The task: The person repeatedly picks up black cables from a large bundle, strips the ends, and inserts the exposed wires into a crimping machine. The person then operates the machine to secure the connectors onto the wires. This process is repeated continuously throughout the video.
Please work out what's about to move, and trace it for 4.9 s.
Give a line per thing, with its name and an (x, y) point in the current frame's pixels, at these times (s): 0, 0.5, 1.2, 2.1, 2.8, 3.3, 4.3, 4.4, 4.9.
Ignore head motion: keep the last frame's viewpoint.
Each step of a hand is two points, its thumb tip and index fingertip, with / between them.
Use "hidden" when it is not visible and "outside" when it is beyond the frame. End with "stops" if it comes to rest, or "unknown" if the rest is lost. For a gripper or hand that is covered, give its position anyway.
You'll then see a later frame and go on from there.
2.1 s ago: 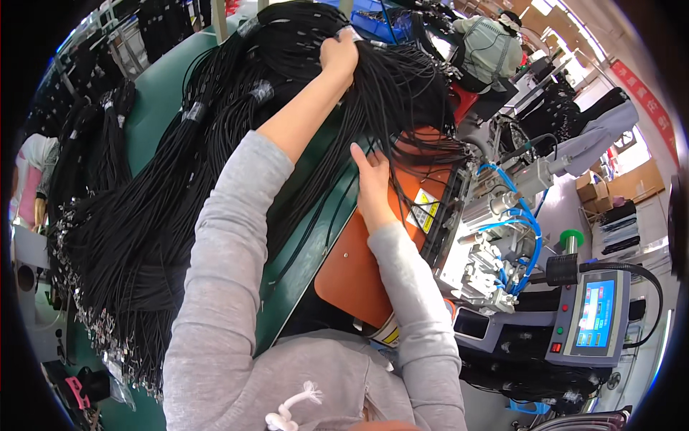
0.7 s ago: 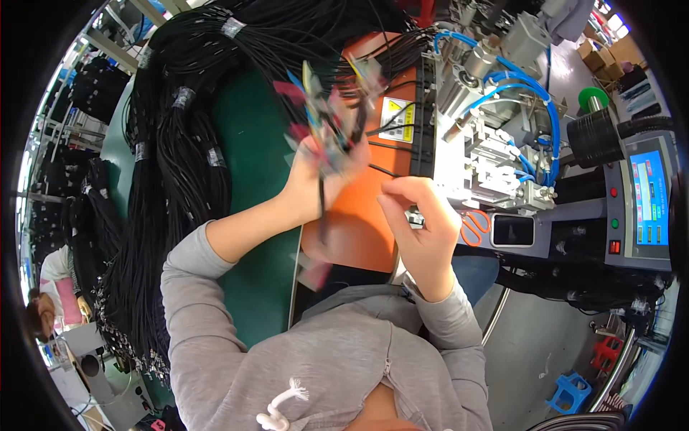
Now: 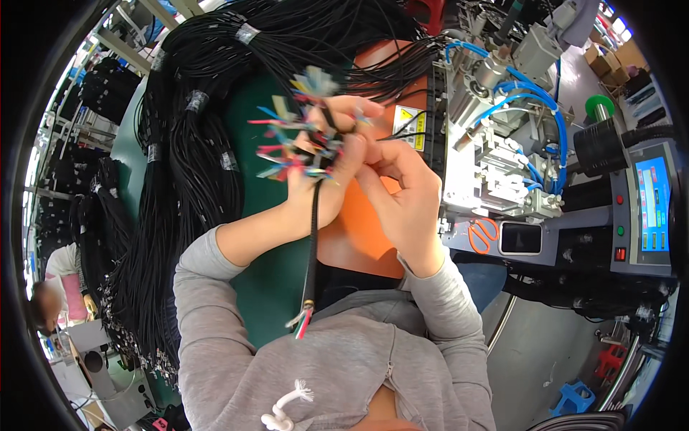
bundle of black cables: (307, 113) (350, 149) (369, 178) (361, 196) (358, 190) (362, 169) (371, 170) stops
left hand: (363, 137)/(367, 122) (426, 245)/(428, 228) (425, 239)/(438, 227) (426, 243)/(441, 232) (418, 234)/(427, 226) (423, 234)/(432, 223) (435, 244)/(448, 223) (432, 242)/(445, 222) (434, 241)/(429, 234)
right hand: (354, 170)/(363, 149) (431, 262)/(441, 260) (441, 234)/(455, 229) (451, 232)/(454, 233) (447, 229)/(451, 231) (442, 257)/(446, 238) (452, 242)/(468, 237) (446, 239)/(464, 233) (450, 234)/(450, 229)

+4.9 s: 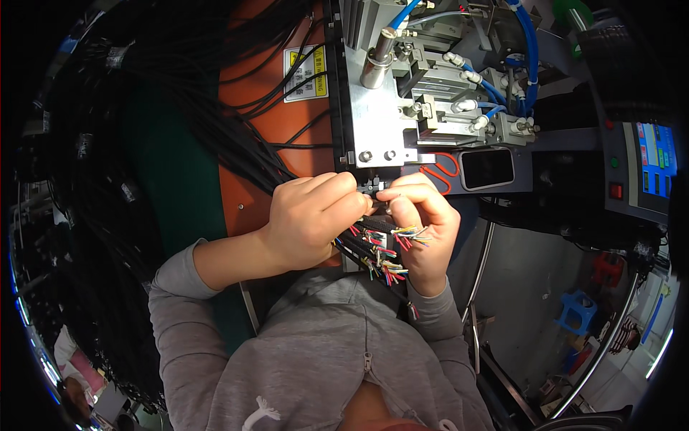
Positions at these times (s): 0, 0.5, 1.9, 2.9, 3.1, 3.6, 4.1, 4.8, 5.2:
bundle of black cables: (253, 156) (254, 160) (260, 173) (255, 166) (249, 162) (250, 155) (248, 158) (254, 173) (259, 176)
left hand: (367, 214)/(356, 209) (368, 217)/(369, 197) (361, 211)/(374, 192) (347, 207)/(352, 193) (354, 212)/(357, 202) (365, 246)/(363, 215) (365, 229)/(364, 210) (362, 218)/(374, 202) (361, 216)/(384, 198)
right hand: (384, 203)/(384, 195) (381, 206)/(391, 189) (392, 188)/(396, 189) (396, 190)/(400, 185) (391, 233)/(396, 220) (405, 212)/(414, 199) (381, 205)/(394, 195) (390, 201)/(401, 201) (396, 194)/(400, 190)

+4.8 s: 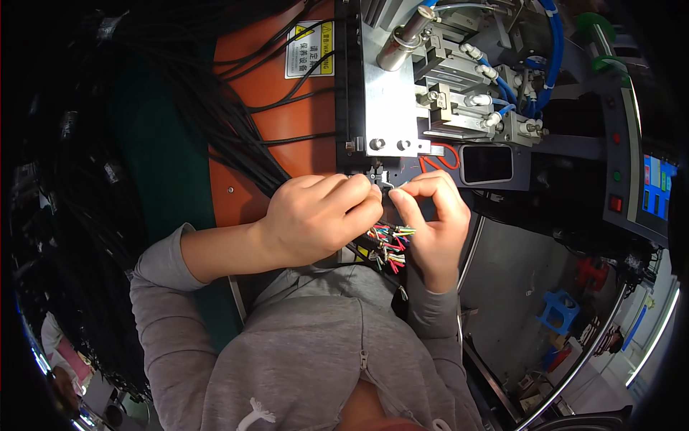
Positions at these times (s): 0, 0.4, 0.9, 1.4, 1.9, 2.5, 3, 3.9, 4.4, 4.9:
left hand: (362, 207)/(377, 192) (361, 205)/(387, 188) (363, 195)/(381, 178) (354, 189)/(367, 174) (358, 202)/(376, 181) (371, 218)/(375, 186) (358, 211)/(383, 189) (354, 188)/(365, 176) (347, 196)/(354, 182) (371, 216)/(375, 183)
right hand: (392, 192)/(404, 192) (398, 184)/(402, 180) (394, 176)/(396, 180) (394, 172)/(398, 170) (390, 204)/(400, 195) (386, 193)/(399, 180) (402, 189)/(406, 190) (393, 166)/(394, 171) (385, 214)/(388, 203) (385, 189)/(403, 184)

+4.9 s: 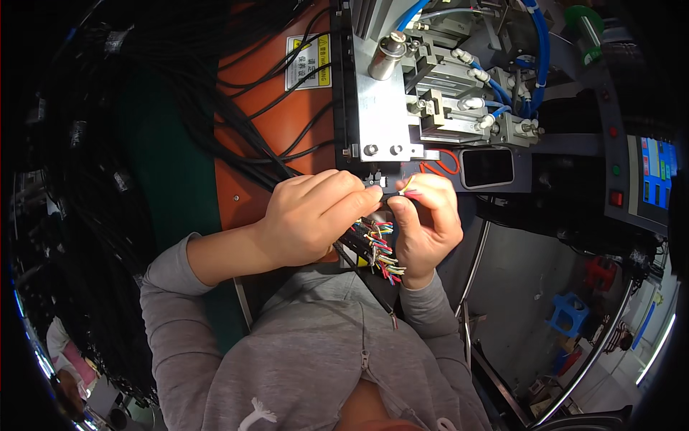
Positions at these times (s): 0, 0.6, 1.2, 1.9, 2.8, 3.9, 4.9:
left hand: (370, 220)/(373, 188) (360, 209)/(363, 193) (364, 213)/(387, 194) (363, 195)/(373, 183) (366, 215)/(375, 195) (358, 206)/(370, 187) (352, 207)/(356, 198)
right hand: (384, 194)/(400, 188) (382, 188)/(397, 191) (398, 190)/(401, 190) (396, 179)/(395, 184) (379, 207)/(401, 195) (393, 186)/(398, 189) (373, 227)/(373, 213)

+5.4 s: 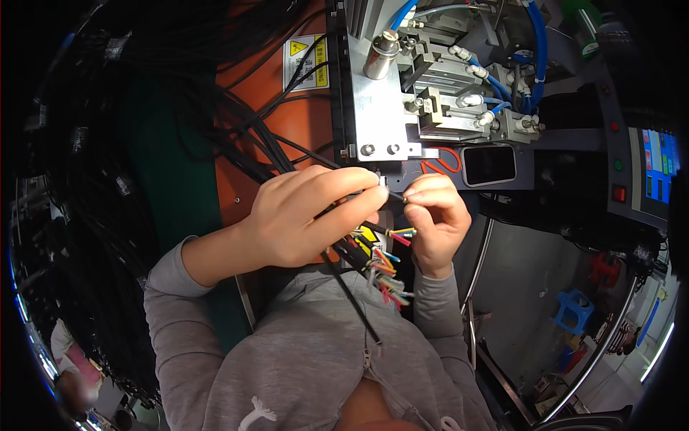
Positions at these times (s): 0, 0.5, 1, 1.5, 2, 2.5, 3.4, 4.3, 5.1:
bundle of black cables: (250, 145) (253, 146) (253, 144) (250, 155) (261, 159) (260, 158) (253, 148) (251, 145) (254, 153)
left hand: (368, 232)/(376, 186) (370, 205)/(371, 188) (367, 214)/(366, 195) (366, 209)/(367, 188) (361, 208)/(375, 189) (363, 200)/(380, 183) (368, 215)/(375, 193) (373, 209)/(372, 196) (361, 205)/(385, 191)
right hand: (398, 205)/(410, 199) (373, 201)/(389, 187) (362, 212)/(387, 187) (380, 195)/(397, 193) (399, 183)/(401, 179) (390, 181)/(393, 185) (386, 206)/(406, 187) (387, 197)/(399, 183) (399, 188)/(402, 188)

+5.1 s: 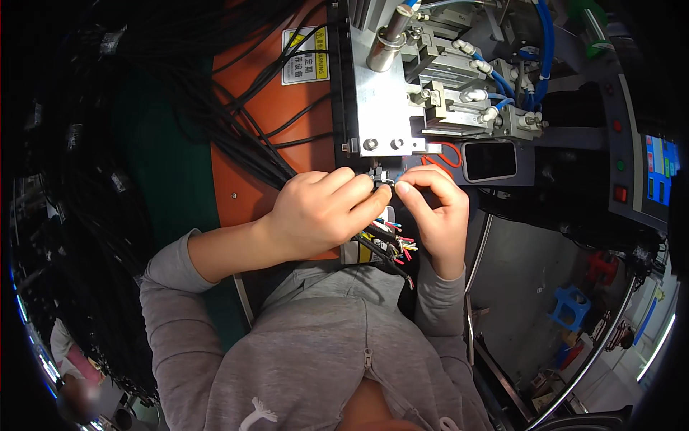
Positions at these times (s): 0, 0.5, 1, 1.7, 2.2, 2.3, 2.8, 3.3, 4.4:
left hand: (361, 202)/(385, 188) (355, 198)/(368, 181) (331, 186)/(339, 171) (365, 208)/(377, 182) (366, 204)/(375, 185) (368, 210)/(374, 186) (365, 209)/(370, 195) (356, 203)/(375, 184) (361, 191)/(373, 178)
right hand: (399, 184)/(403, 184) (392, 175)/(396, 179) (383, 197)/(386, 186) (388, 203)/(393, 188) (384, 208)/(408, 194) (378, 200)/(398, 187) (385, 202)/(405, 197) (391, 197)/(402, 199) (389, 175)/(392, 177)

